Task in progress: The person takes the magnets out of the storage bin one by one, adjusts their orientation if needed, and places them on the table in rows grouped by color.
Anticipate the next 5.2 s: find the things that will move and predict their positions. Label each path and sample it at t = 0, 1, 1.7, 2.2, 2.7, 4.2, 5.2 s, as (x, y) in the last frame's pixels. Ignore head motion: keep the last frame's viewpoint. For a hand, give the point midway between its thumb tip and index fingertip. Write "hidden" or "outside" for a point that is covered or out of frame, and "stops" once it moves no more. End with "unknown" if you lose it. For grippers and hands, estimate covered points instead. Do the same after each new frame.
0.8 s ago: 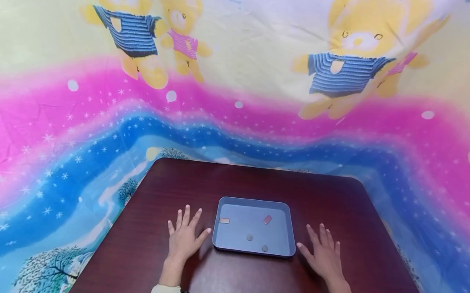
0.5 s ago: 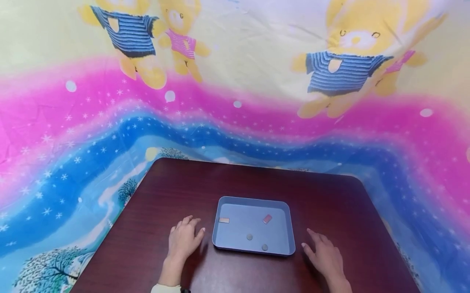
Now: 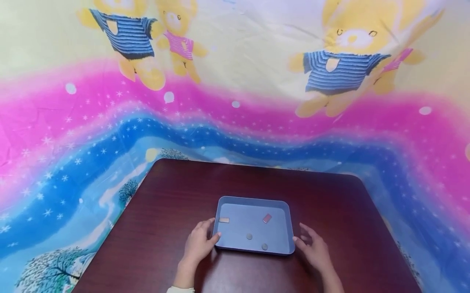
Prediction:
left hand: (219, 227) (226, 236) (223, 236) stops
right hand: (300, 231) (282, 225) (276, 223) (276, 223) (275, 223) (266, 225) (266, 226)

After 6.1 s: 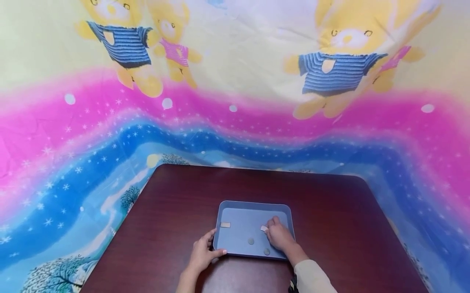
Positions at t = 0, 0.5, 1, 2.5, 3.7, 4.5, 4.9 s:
pinkish rectangular magnet: (264, 229) (266, 228) (266, 230) (284, 227) (302, 229) stops
right hand: (269, 231) (267, 231) (268, 233) (287, 231) (307, 232) stops

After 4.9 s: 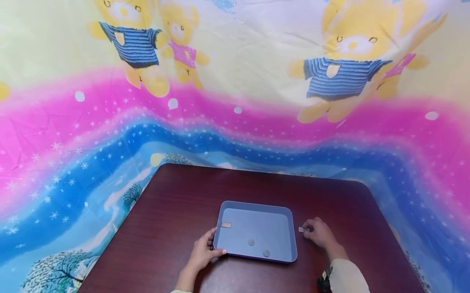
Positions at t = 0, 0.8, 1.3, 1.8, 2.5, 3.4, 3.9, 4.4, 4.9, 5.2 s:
right hand: (307, 232) (306, 226) (300, 224) (289, 227) (266, 226) (245, 227) (239, 226) (234, 230) (230, 227) (227, 227)

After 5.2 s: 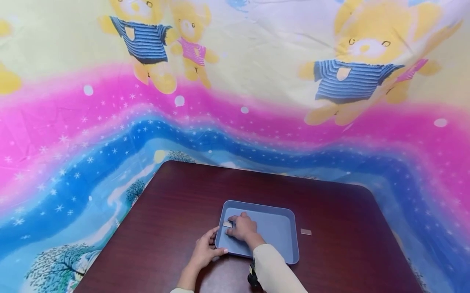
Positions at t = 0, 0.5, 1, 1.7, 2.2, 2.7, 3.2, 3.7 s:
right hand: (230, 227) (228, 230) (231, 231) (233, 234) (232, 233) (235, 233) (237, 233) (239, 232)

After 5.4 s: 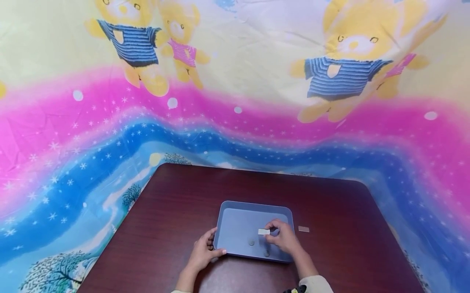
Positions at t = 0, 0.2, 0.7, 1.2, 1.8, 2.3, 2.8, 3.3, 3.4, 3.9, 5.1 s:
pinkish rectangular magnet: (264, 232) (269, 231) (282, 233) (286, 234) (302, 235) (317, 232) (338, 235) (343, 240) (344, 238) stops
right hand: (268, 235) (274, 235) (287, 237) (291, 238) (306, 237) (322, 233) (342, 238) (349, 243) (350, 243) (351, 238) (343, 236)

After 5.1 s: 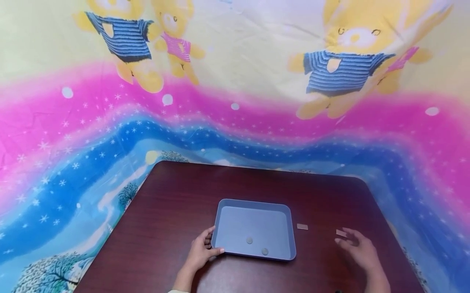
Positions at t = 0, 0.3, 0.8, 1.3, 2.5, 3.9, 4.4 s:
right hand: (342, 234) (337, 233) (325, 230) (307, 224) (258, 240) (254, 242) (256, 237)

